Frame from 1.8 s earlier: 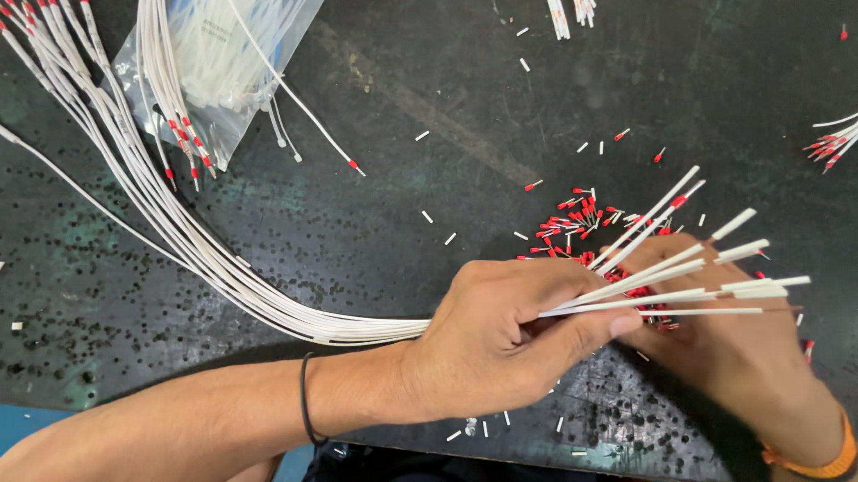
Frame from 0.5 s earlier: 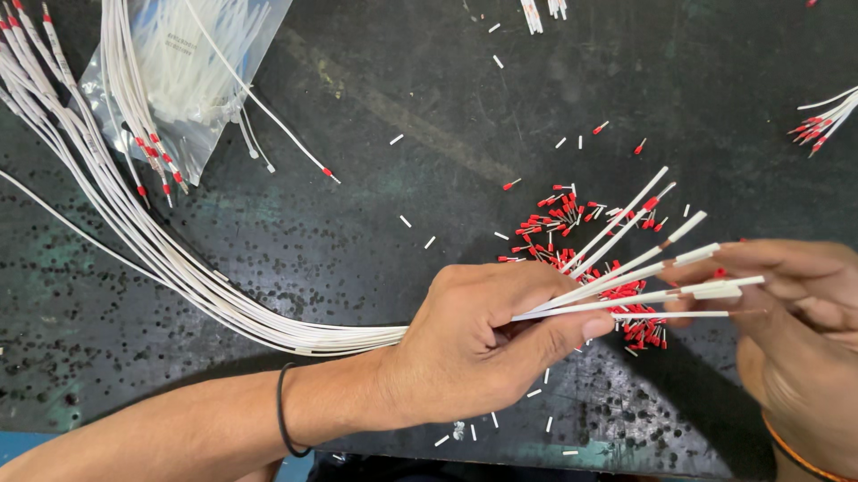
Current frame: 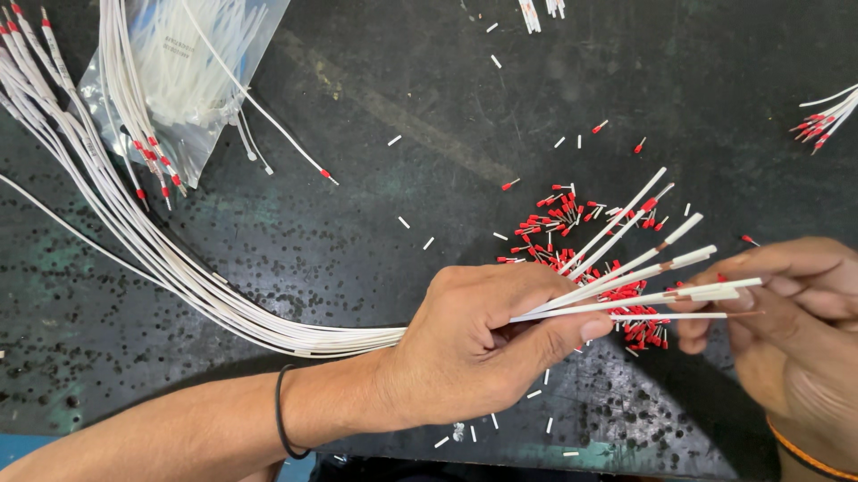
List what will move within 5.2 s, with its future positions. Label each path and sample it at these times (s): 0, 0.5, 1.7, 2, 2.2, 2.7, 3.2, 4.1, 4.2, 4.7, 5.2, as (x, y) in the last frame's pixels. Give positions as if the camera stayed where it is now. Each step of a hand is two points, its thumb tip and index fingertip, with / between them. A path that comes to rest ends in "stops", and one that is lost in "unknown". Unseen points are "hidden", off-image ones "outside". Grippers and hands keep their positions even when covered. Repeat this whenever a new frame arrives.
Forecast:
red wire ferrule: (723, 278) hidden (741, 313) (742, 322) (744, 332) (753, 349) (745, 336) (745, 354) (744, 354) (706, 343) (692, 331)
left hand: (597, 328)/(593, 316) (595, 331)/(588, 325) (586, 344)/(573, 338) (585, 347)/(578, 340) (586, 350)/(580, 339) (582, 348)/(578, 335) (584, 347)/(581, 338) (580, 339)/(582, 326) (582, 338)/(585, 321) (587, 334)/(587, 319) (587, 332)/(587, 325)
right hand: (751, 295)/(728, 282) (753, 300)/(724, 277) (789, 317)/(742, 310) (789, 314)/(737, 317) (797, 325)/(739, 321) (806, 343)/(749, 341) (796, 329)/(741, 328) (796, 350)/(746, 345) (796, 355)/(749, 342) (729, 346)/(723, 331) (698, 329)/(696, 320)

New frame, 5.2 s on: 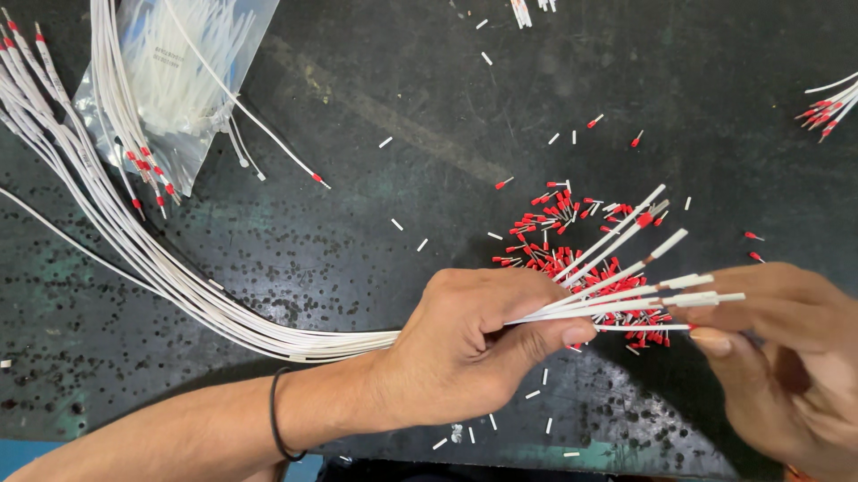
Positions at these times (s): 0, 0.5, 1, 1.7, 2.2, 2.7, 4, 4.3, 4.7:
bundle of white wires with red ferrules: (271, 339) (271, 341) (273, 343) (280, 344) (279, 345) (278, 342) (217, 313) (135, 235) (96, 198)
red wire ferrule: (694, 328) (713, 335) (731, 344) (688, 266) (656, 223) (701, 264) hidden hidden hidden
left hand: (583, 332)/(583, 325) (587, 334)/(583, 332) (583, 349)/(594, 329) (608, 378)/(599, 371) (592, 346)/(603, 323) (601, 380)/(612, 369) (542, 314)/(552, 301) (507, 282)/(519, 282) (491, 275)/(494, 274)
right hand: (701, 326)/(698, 316) (695, 352)/(687, 306) (660, 347)/(660, 334) (682, 354)/(681, 340) (718, 340)/(691, 322) (706, 312)/(693, 300) (630, 310)/(613, 304) (628, 291)/(609, 292) (613, 288)/(599, 290)

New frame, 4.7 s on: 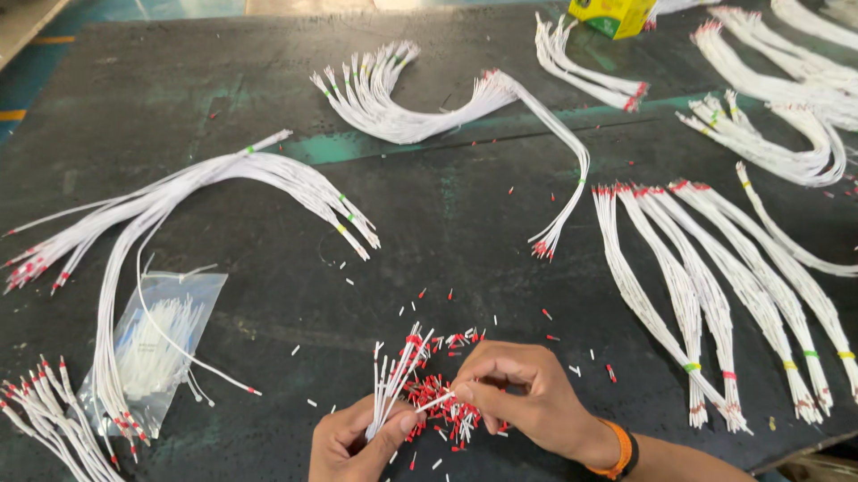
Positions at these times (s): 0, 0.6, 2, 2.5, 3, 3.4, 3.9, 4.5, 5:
bundle of white wires with red ferrules: (83, 466) (106, 481) outside outside outside stops
red wire ferrule: hidden hidden hidden hidden hidden hidden (548, 302) (532, 309) (529, 302)
left hand: (408, 421)/(413, 421) (386, 407)/(391, 403) (400, 413)/(407, 418) (401, 411)/(409, 416) (402, 407)/(413, 410) (407, 411)/(415, 416) stops
right hand: (469, 391)/(464, 397) (494, 327)/(484, 320) (451, 397)/(451, 385) (468, 383)/(446, 364) (459, 382)/(451, 369) (452, 374)/(449, 365) (543, 305)/(570, 273) (529, 312)/(554, 267) (526, 308)/(551, 264)

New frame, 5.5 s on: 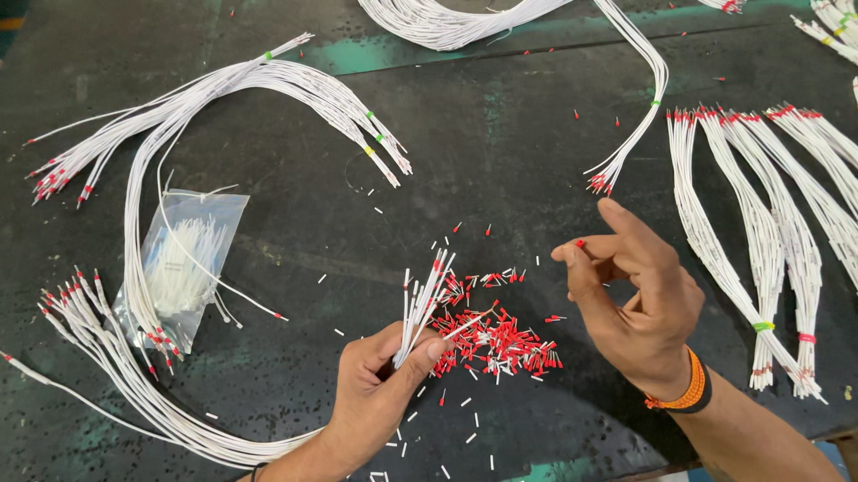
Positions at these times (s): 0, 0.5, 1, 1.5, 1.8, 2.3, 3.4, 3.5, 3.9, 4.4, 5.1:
bundle of white wires with red ferrules: (206, 439) (206, 439) (204, 440) (202, 438) (203, 437) (195, 437) (180, 424) (181, 423) (169, 416) (165, 413) (159, 406)
red wire ferrule: (581, 244) (605, 262) hidden hidden hidden hidden hidden hidden hidden hidden hidden
left hand: (436, 349)/(442, 358) (437, 349)/(443, 358) (429, 343)/(439, 351) (433, 345)/(438, 349) (433, 346)/(438, 353) (431, 343)/(436, 350) (422, 340)/(430, 344) stops
right hand: (573, 251)/(612, 200) (596, 262)/(616, 249) (571, 253)/(568, 241) (559, 253)/(561, 240) (558, 253)/(559, 238) (555, 253)/(554, 238) (557, 244)/(555, 226) (554, 244)/(555, 226) (548, 244)/(551, 223) (551, 246)/(545, 223) (549, 249)/(548, 230)

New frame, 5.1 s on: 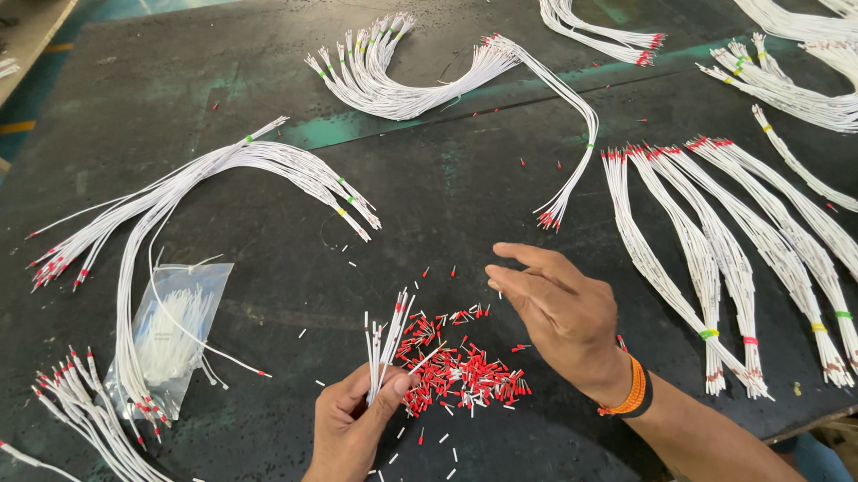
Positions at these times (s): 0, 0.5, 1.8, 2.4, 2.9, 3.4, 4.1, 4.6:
bundle of white wires with red ferrules: (147, 475) (142, 471) outside outside stops
red wire ferrule: hidden hidden (524, 358) (527, 366) (532, 369) (533, 374) (509, 373) (492, 365)
left hand: (402, 384)/(411, 383) (399, 382)/(408, 381) (447, 416)/(442, 418) (451, 411)/(441, 421) (448, 409)/(444, 416) (444, 405)/(447, 401) (453, 407)/(450, 406) (444, 400)/(449, 410)
right hand: (501, 284)/(495, 266) (499, 286)/(490, 269) (535, 344)/(522, 353) (539, 352)/(524, 360) (544, 353)/(529, 362) (548, 366)/(534, 365) (508, 361)/(516, 348) (520, 386)/(517, 360)

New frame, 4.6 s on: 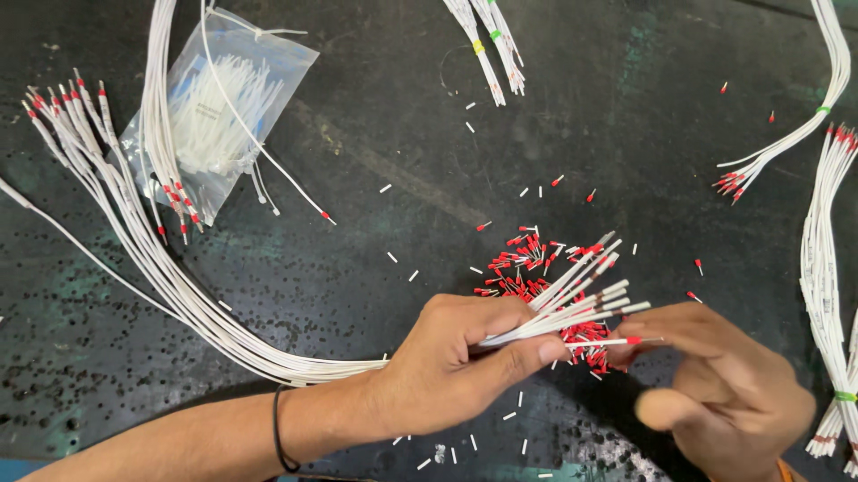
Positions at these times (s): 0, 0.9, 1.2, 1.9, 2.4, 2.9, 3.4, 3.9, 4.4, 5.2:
red wire ferrule: (634, 340) (625, 313) (613, 282) hidden hidden hidden hidden hidden hidden hidden
red wire ferrule: hidden hidden hidden hidden hidden hidden (648, 323) (667, 316) (662, 339) (665, 348)
left hand: (551, 350)/(543, 359) (569, 388)/(566, 380) (566, 372)/(559, 367) (554, 364)/(557, 359) (546, 339)/(551, 330) (550, 337)/(540, 340) (551, 341)/(548, 342) (556, 361)/(549, 353) (557, 365)/(553, 357) (555, 358)/(544, 359)
right hand: (623, 364)/(634, 336) (605, 346)/(604, 335) (638, 367)/(644, 336) (728, 322)/(713, 289) (560, 332)/(579, 281) (593, 325)/(591, 302) (662, 320)/(653, 305) (696, 309)/(673, 305) (697, 328)/(665, 325) (698, 339)/(666, 342)

